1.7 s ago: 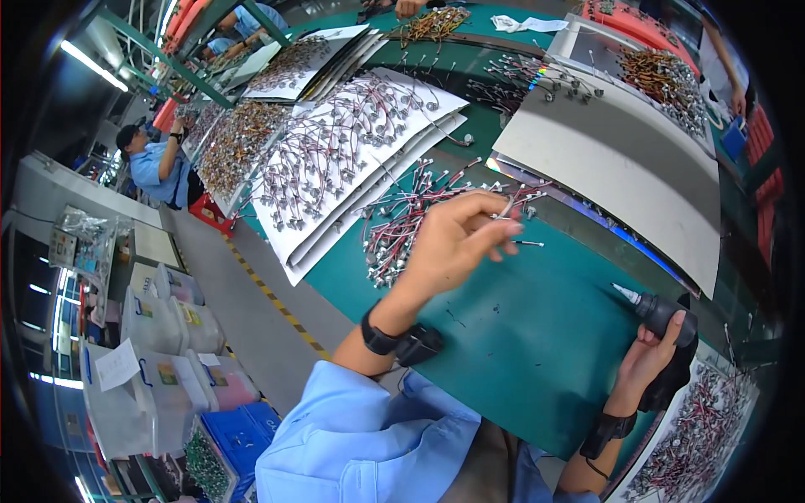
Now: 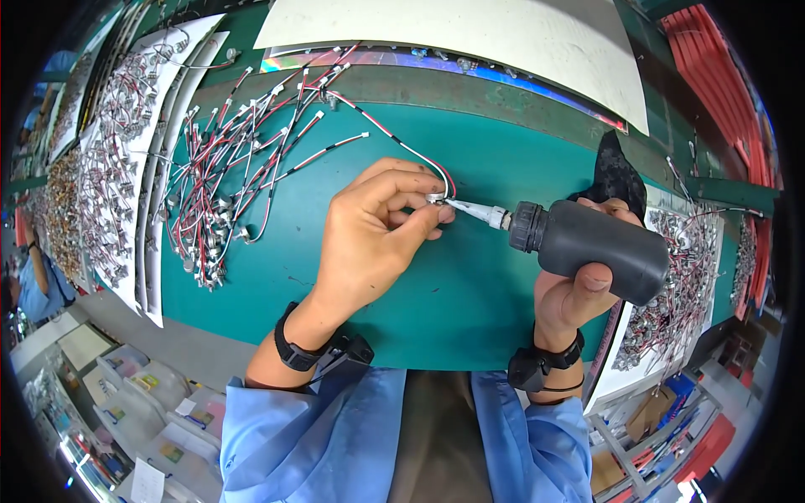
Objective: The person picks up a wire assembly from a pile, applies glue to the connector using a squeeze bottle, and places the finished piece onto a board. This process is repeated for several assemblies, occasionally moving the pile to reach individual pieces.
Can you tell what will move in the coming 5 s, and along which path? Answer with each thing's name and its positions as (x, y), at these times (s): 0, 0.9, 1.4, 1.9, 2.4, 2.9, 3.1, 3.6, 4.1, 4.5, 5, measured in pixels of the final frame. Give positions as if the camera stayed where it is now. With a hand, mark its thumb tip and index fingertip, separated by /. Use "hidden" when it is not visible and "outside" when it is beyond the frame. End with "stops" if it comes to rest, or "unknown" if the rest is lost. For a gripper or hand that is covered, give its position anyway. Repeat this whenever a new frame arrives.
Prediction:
black glue squeeze bottle: (585, 243) (586, 242) (584, 239) (596, 192) (585, 188) (604, 183) (610, 181) (592, 178) (609, 188) (587, 232) (577, 241)
red and white wire assembly: (400, 142) (400, 140) (365, 128) (294, 110) hidden hidden hidden hidden hidden hidden hidden
red and white wire assembly: hidden hidden hidden hidden hidden hidden hidden (276, 194) (395, 114) (385, 138) (388, 145)
right hand: (600, 284)/(622, 202) (596, 278)/(625, 203) (597, 271)/(622, 201) (612, 194)/(605, 175) (602, 185)/(592, 170) (636, 182)/(616, 168) (640, 180)/(618, 177) (628, 175)/(605, 175) (645, 188)/(625, 172) (613, 259)/(617, 189) (590, 272)/(611, 194)

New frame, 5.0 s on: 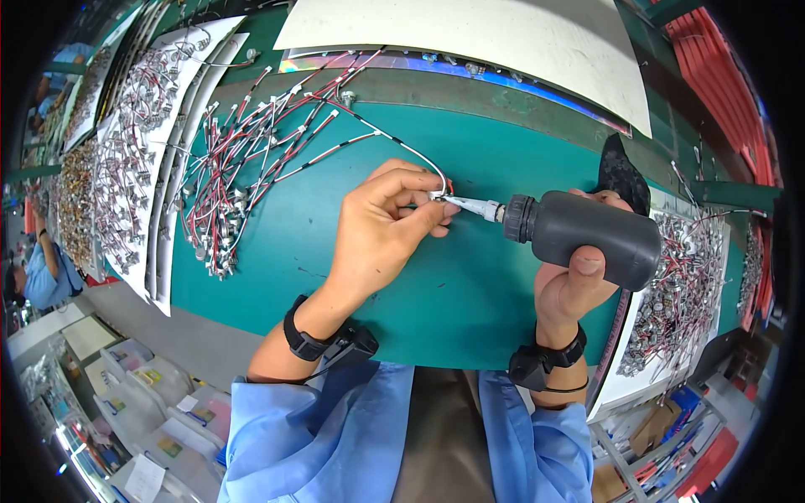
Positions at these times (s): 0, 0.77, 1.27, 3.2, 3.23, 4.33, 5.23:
black glue squeeze bottle: (579, 233) (580, 233) (580, 230) (594, 175) (594, 176) (593, 175) (608, 183)
red and white wire assembly: hidden hidden hidden hidden hidden (284, 207) (321, 51)
left hand: (441, 205)/(443, 187) (444, 206)/(443, 187) (441, 204)/(440, 186) (232, 256)/(222, 243) (232, 259)/(222, 246) (329, 238)/(306, 224) (376, 132)/(367, 107)
right hand: (591, 259)/(612, 189) (583, 259)/(612, 194) (585, 253)/(611, 193) (626, 175)/(604, 180) (627, 175)/(604, 180) (624, 165)/(602, 169) (638, 181)/(616, 177)

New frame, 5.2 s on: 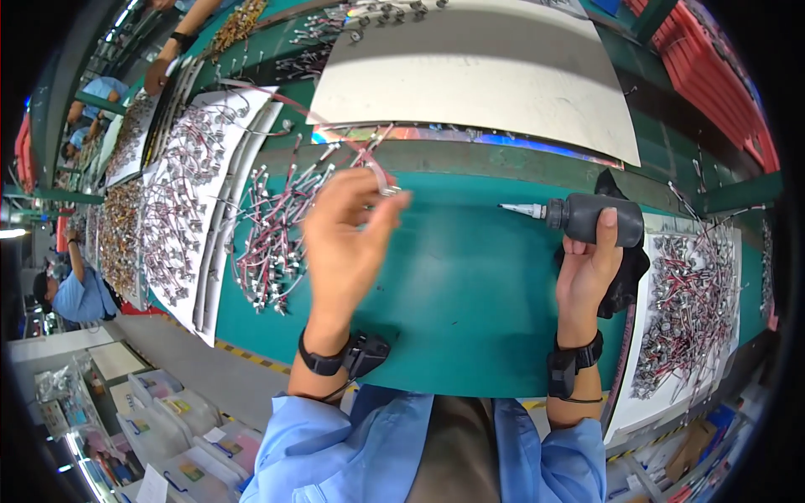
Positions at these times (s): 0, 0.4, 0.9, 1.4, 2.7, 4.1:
black glue squeeze bottle: (590, 219) (581, 245) (578, 256) hidden (573, 238) (598, 225)
red and white wire assembly: (346, 138) (453, 168) (442, 172) (443, 174) (437, 168) (435, 3)
left hand: (392, 200)/(384, 182) (458, 241)/(461, 224) (459, 241)/(462, 225) (458, 243)/(464, 225) (458, 242)/(461, 224) (433, 11)/(422, 10)
right hand: (615, 212)/(598, 212) (600, 251)/(605, 210) (586, 272)/(605, 222) unknown

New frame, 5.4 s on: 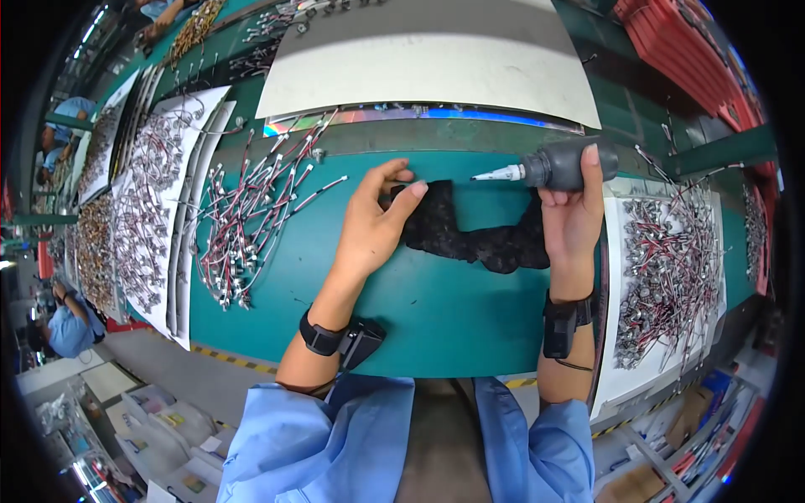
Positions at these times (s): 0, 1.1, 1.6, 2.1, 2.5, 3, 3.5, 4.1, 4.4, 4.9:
black glue squeeze bottle: (563, 165) (528, 183) (613, 180) (553, 205) (512, 203) (568, 195) (566, 193) (526, 184) (488, 228) (489, 234)
black cloth: (475, 239) (487, 253) (518, 245) (534, 171) stops
red and white wire assembly: hidden hidden hidden hidden (307, 153) (269, 171) (232, 209) (319, 189) (346, 173) (346, 174)
left hand: (419, 193)/(414, 185) (437, 227)/(440, 209) (432, 188)/(440, 182) (343, 220)/(341, 208) (318, 174)/(307, 161) (256, 193)/(269, 185) (219, 235)/(226, 214) (343, 229)/(341, 211) (372, 238)/(372, 219) (375, 244)/(374, 225)
right hand: (592, 148)/(573, 152) (532, 174)/(525, 160) (640, 185)/(625, 164) (599, 207)/(574, 185) (535, 189)/(523, 187) (601, 191)/(584, 193) (600, 187)/(580, 187) (561, 176)/(538, 146) (497, 245)/(507, 179) (492, 262)/(519, 185)

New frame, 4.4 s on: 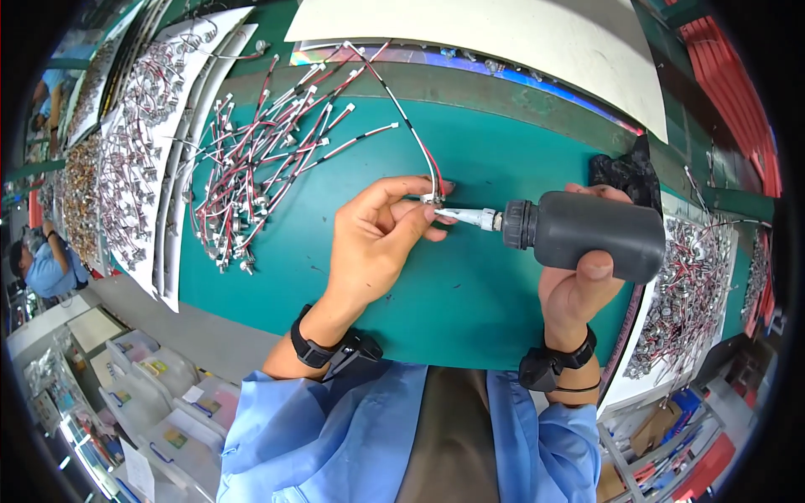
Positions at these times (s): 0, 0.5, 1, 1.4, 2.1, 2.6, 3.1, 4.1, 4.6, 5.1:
black glue squeeze bottle: (584, 233) (585, 242) (585, 243) (583, 243) (603, 214) (615, 197) (619, 185) (702, 236) (708, 227) (652, 190)
black cloth: (628, 175) (628, 175) (628, 175) (628, 175) (628, 175) (628, 175) (628, 175) (631, 211) (614, 202) (614, 202)
red and white wire assembly: (407, 122) (409, 124) (408, 125) (409, 127) (409, 126) (406, 126) outside hidden hidden hidden
left hand: (428, 208)/(431, 184) (431, 217)/(436, 194) (430, 218)/(434, 194) (429, 217)/(435, 195) (430, 218)/(435, 192) (425, 214)/(432, 191) outside (606, 219)/(610, 211) (546, 236)/(553, 196) (246, 260)/(236, 251)
right hand: (604, 262)/(603, 180) (596, 281)/(618, 192) (586, 282)/(618, 194) (583, 282)/(619, 196) unknown

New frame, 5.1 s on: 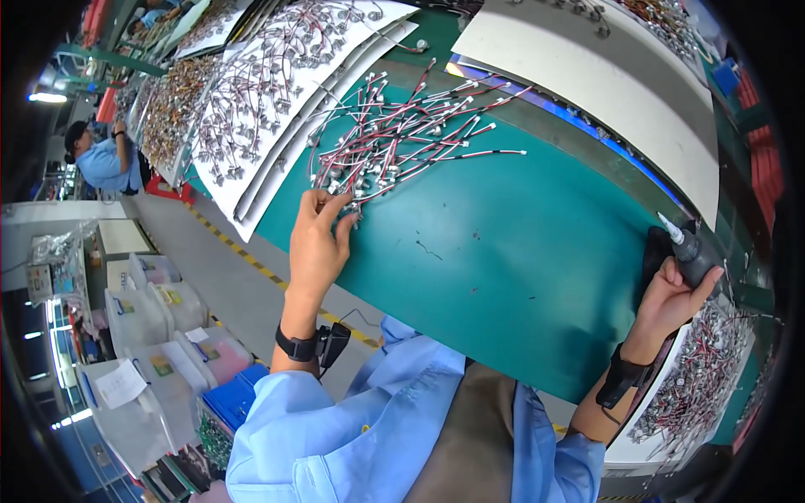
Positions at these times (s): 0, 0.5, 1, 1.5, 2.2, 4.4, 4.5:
black glue squeeze bottle: (693, 260) (683, 253) (689, 255) (691, 269) (657, 287) stops
red and white wire assembly: (377, 197) (427, 197) (440, 110) (567, 130) (561, 161) stops
left hand: (349, 217)/(344, 206) (362, 211)/(348, 206) (389, 146)/(385, 135) (557, 200)/(560, 185) (553, 234)/(563, 219) stops
right hand: (719, 275)/(708, 252) (705, 262)/(689, 242) (711, 266)/(697, 245) (712, 280)/(701, 254) (667, 310)/(683, 259) (662, 305)/(685, 262) (662, 304)/(685, 262)

